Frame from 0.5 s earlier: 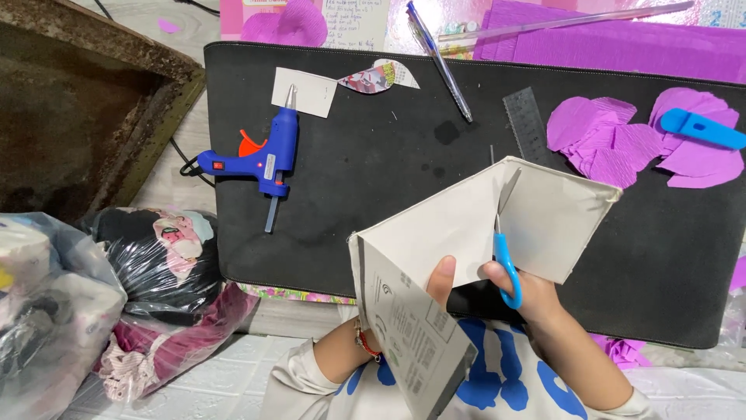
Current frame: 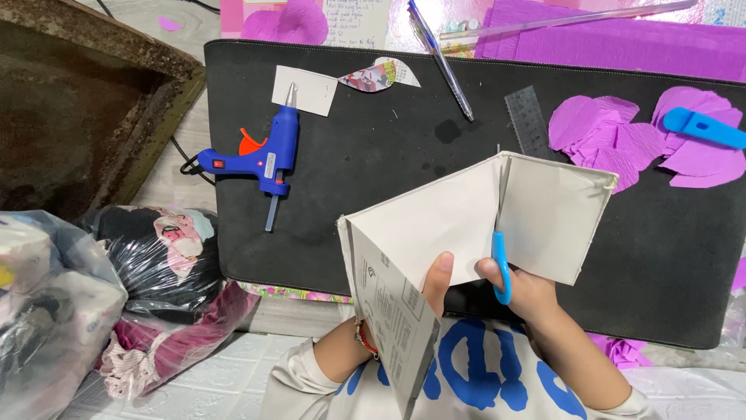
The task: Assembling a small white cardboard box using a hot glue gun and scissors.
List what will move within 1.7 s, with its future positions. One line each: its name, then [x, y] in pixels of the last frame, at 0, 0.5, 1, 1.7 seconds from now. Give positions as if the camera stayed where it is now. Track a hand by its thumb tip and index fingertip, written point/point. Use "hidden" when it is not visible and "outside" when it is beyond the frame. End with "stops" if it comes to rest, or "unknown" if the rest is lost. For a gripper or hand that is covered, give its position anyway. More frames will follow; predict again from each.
left hand: [455, 269]/[447, 263] [449, 258]/[430, 226] [452, 258]/[448, 238] [451, 255]/[445, 242]

